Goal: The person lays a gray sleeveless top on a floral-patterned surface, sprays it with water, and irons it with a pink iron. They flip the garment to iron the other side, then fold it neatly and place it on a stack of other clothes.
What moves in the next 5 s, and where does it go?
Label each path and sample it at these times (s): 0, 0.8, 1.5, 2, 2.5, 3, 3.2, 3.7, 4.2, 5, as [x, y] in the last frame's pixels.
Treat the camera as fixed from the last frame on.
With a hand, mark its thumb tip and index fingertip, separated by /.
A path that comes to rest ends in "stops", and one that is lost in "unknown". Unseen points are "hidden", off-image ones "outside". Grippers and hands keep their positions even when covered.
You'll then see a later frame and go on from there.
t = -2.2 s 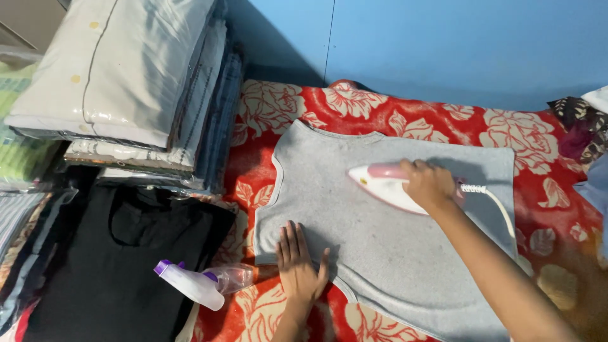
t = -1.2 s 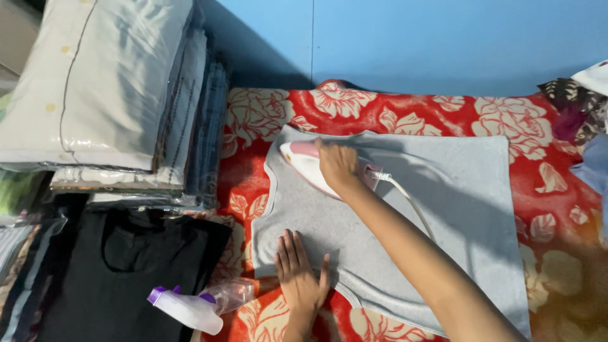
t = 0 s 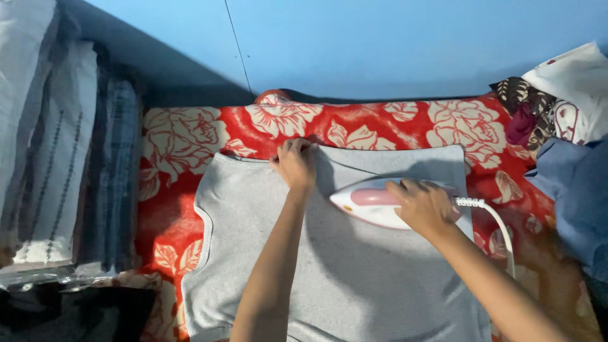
pink and white iron: [389, 203] [420, 222] [440, 213] [393, 304] outside outside outside outside stops
gray sleeveless top: [333, 242] [337, 245] [328, 251] [328, 251] [328, 251] [328, 251] [328, 251] [340, 256] [334, 225] [330, 214]
left hand: [315, 149]/[310, 148] [353, 150]/[358, 143] [335, 235]/[317, 206] [242, 290]/[211, 270] [295, 323]/[275, 292] [309, 331]/[272, 291] [305, 331]/[270, 294] [212, 341]/[214, 312] [197, 280]/[174, 273] [199, 280]/[183, 272]
right hand: [401, 197]/[392, 185] [433, 228]/[424, 211] [440, 206]/[443, 188] [402, 265]/[392, 244] [400, 339]/[384, 321] [481, 304]/[484, 289] [499, 294]/[504, 286] outside [468, 284]/[475, 270] [514, 256]/[521, 260]

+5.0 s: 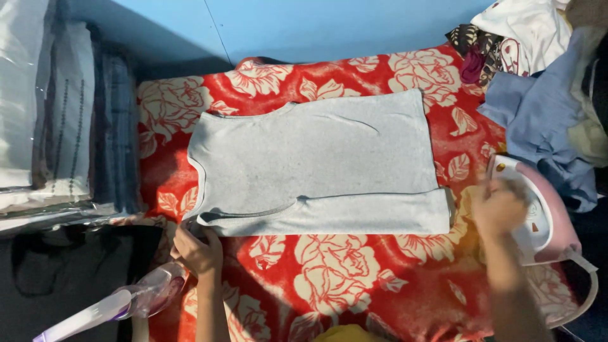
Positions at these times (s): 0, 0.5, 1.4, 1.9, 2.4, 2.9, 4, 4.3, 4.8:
gray sleeveless top: [318, 166] [321, 175] [331, 192] [328, 192] [327, 193] [328, 187] [329, 187] [327, 188] [348, 200]
left hand: [205, 229]/[190, 221] [205, 241]/[199, 237] [329, 228]/[323, 222] [324, 228]/[315, 210] [346, 262]/[334, 228] [250, 250]/[225, 230] [250, 249]/[225, 229] [247, 231]/[218, 222] [231, 162]/[233, 156]
right hand: [485, 180]/[493, 185] [443, 194]/[461, 195] [451, 211]/[453, 205] [442, 200]/[442, 190] [430, 221]/[436, 196] [451, 204]/[461, 193] [454, 215]/[465, 211] [425, 212]/[443, 190] [401, 130]/[403, 122]

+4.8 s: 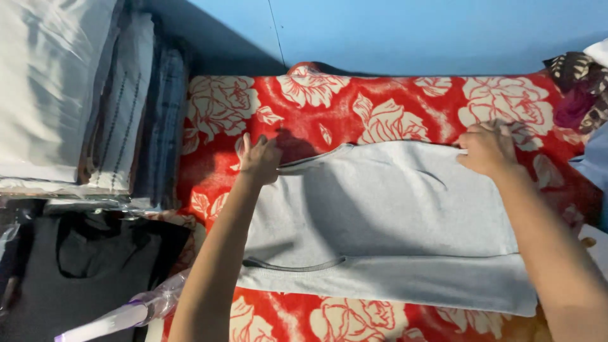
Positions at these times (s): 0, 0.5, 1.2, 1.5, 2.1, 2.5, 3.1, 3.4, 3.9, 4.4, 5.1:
gray sleeveless top: [385, 223] [376, 239] [379, 225] [379, 224] [372, 240] [379, 243] [367, 241] stops
left hand: [269, 160]/[272, 154] [253, 193]/[257, 185] [251, 158]/[253, 145] [260, 160]/[259, 162] [247, 188]/[247, 182] [226, 181]/[223, 187] [251, 184]/[233, 169] [266, 212]/[266, 181] [258, 213]/[264, 182] [369, 223]/[357, 187] [260, 205]/[251, 198]
right hand: [462, 156]/[467, 148] [499, 232]/[485, 203] [490, 151]/[495, 138] [507, 157]/[507, 148] [515, 243]/[509, 236] [523, 200]/[528, 211] [480, 198]/[508, 187] [474, 240]/[461, 214] [497, 251]/[480, 214] [458, 202]/[482, 179] [333, 227]/[318, 206]

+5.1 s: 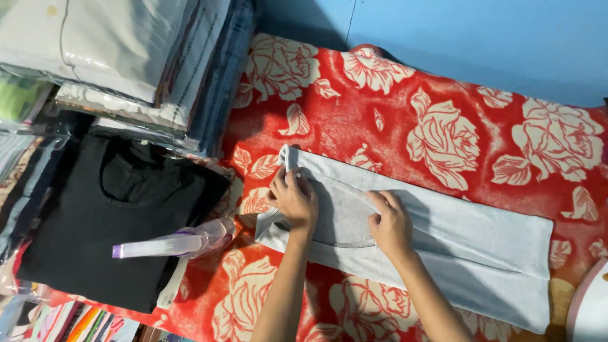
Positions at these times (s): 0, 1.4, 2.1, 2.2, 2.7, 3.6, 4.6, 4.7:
gray sleeveless top: [409, 239] [412, 238] [405, 235] [405, 235] [405, 235] [405, 235] [413, 229] [410, 226]
left hand: [305, 178]/[300, 170] [299, 199]/[290, 197] [360, 229]/[366, 204] [370, 223]/[386, 201] [389, 229]/[405, 208] [398, 212]/[389, 175] [532, 303]/[541, 284] [483, 279]/[490, 270]
right hand: [374, 215]/[366, 192] [367, 232]/[386, 237] [457, 245]/[461, 235] [482, 251]/[486, 237] [543, 275]/[533, 256] [514, 220]/[535, 206] [552, 224]/[553, 215] [539, 202]/[530, 188]

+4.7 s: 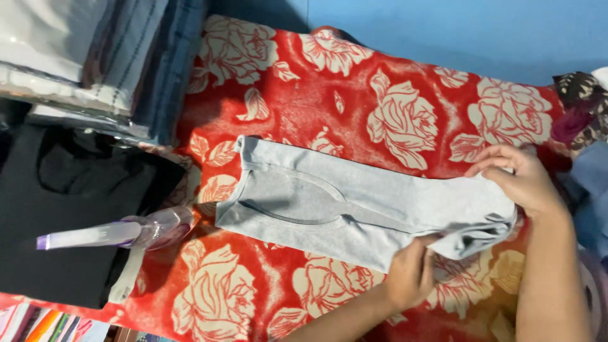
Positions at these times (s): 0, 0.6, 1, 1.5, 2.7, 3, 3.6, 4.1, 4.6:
pink and white iron: [591, 294] [591, 294] [591, 294] [591, 294] [591, 294] [591, 294] [591, 294] [573, 295] [384, 240]
gray sleeveless top: [366, 205] [305, 206] [299, 206] [302, 200] [419, 201] [390, 213] [388, 210] [385, 216] [385, 216]
left hand: [429, 252]/[436, 242] [258, 221]/[242, 213] [241, 217]/[219, 204] [337, 198]/[339, 170] [344, 180]/[349, 176] [313, 195]/[318, 184] [379, 290]/[385, 248] [359, 253]/[342, 211] [325, 224]/[308, 196]
right hand: [486, 176]/[477, 162] [281, 150]/[272, 146] [254, 147]/[245, 134] [367, 184]/[387, 184] [385, 263]/[387, 255] [343, 276]/[352, 262] [465, 224]/[478, 219] [589, 277]/outside [392, 234]/[409, 221]

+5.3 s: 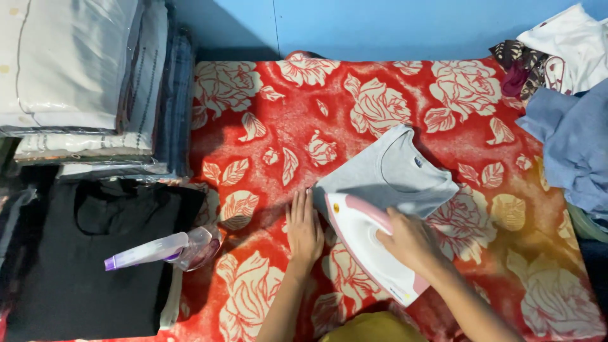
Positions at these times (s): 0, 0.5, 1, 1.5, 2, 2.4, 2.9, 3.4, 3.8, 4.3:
pink and white iron: [376, 245] [360, 218] [353, 222] [358, 245] [388, 237] [395, 222] [409, 229] [421, 220] [433, 204] [431, 207]
left hand: [313, 211]/[309, 189] [313, 189]/[307, 189] [291, 191]/[295, 189] [289, 193]/[293, 185] [317, 204]/[309, 189] [363, 223]/[343, 195] [361, 223]/[340, 196] stops
right hand: [377, 231]/[386, 212] [360, 202]/[369, 188] [358, 210]/[362, 197] [364, 243]/[366, 231] [398, 229]/[399, 213] [408, 219]/[412, 204] [420, 228]/[428, 214] [438, 199]/[439, 204] [447, 189]/[451, 190] [448, 190]/[450, 192]

